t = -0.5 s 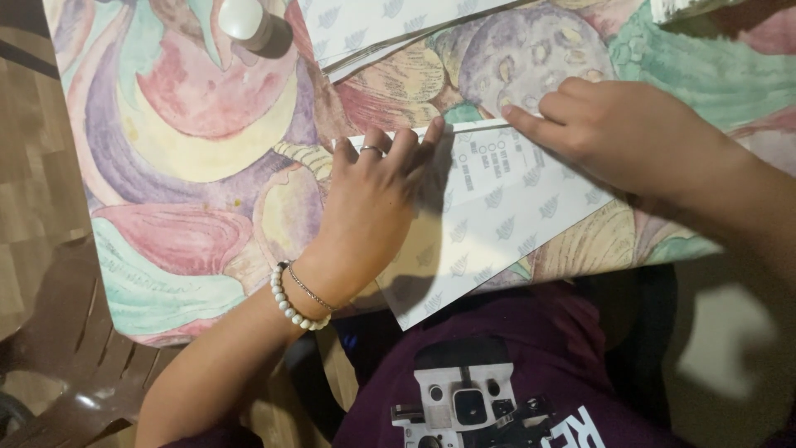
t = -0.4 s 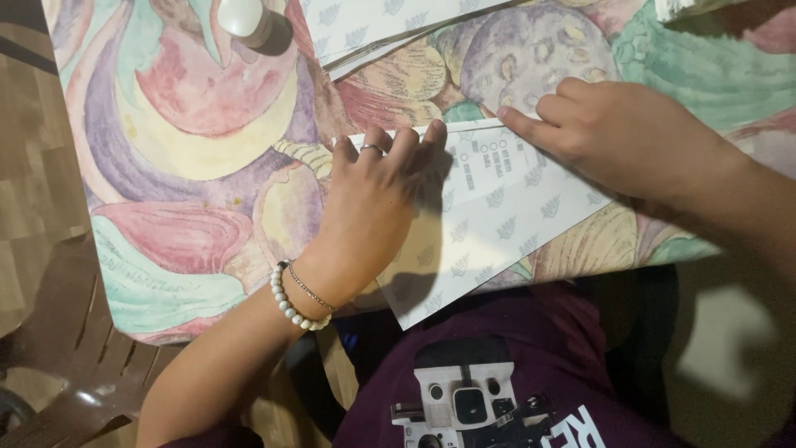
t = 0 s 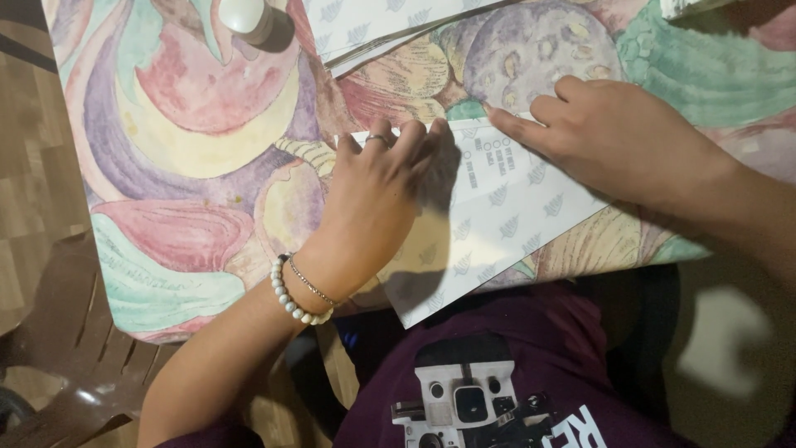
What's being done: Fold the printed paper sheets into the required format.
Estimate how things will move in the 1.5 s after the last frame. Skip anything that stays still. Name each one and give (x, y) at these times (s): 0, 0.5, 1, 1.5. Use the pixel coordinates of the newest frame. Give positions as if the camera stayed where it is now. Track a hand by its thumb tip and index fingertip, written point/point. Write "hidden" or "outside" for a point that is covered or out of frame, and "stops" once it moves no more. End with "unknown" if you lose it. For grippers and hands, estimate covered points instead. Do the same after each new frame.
left hand: (405, 186)/(434, 137) (446, 170)/(452, 135) (440, 168)/(473, 109) (442, 168)/(478, 124)
right hand: (568, 129)/(495, 115) (572, 132)/(504, 111) (575, 129)/(519, 113) (576, 131)/(512, 116)

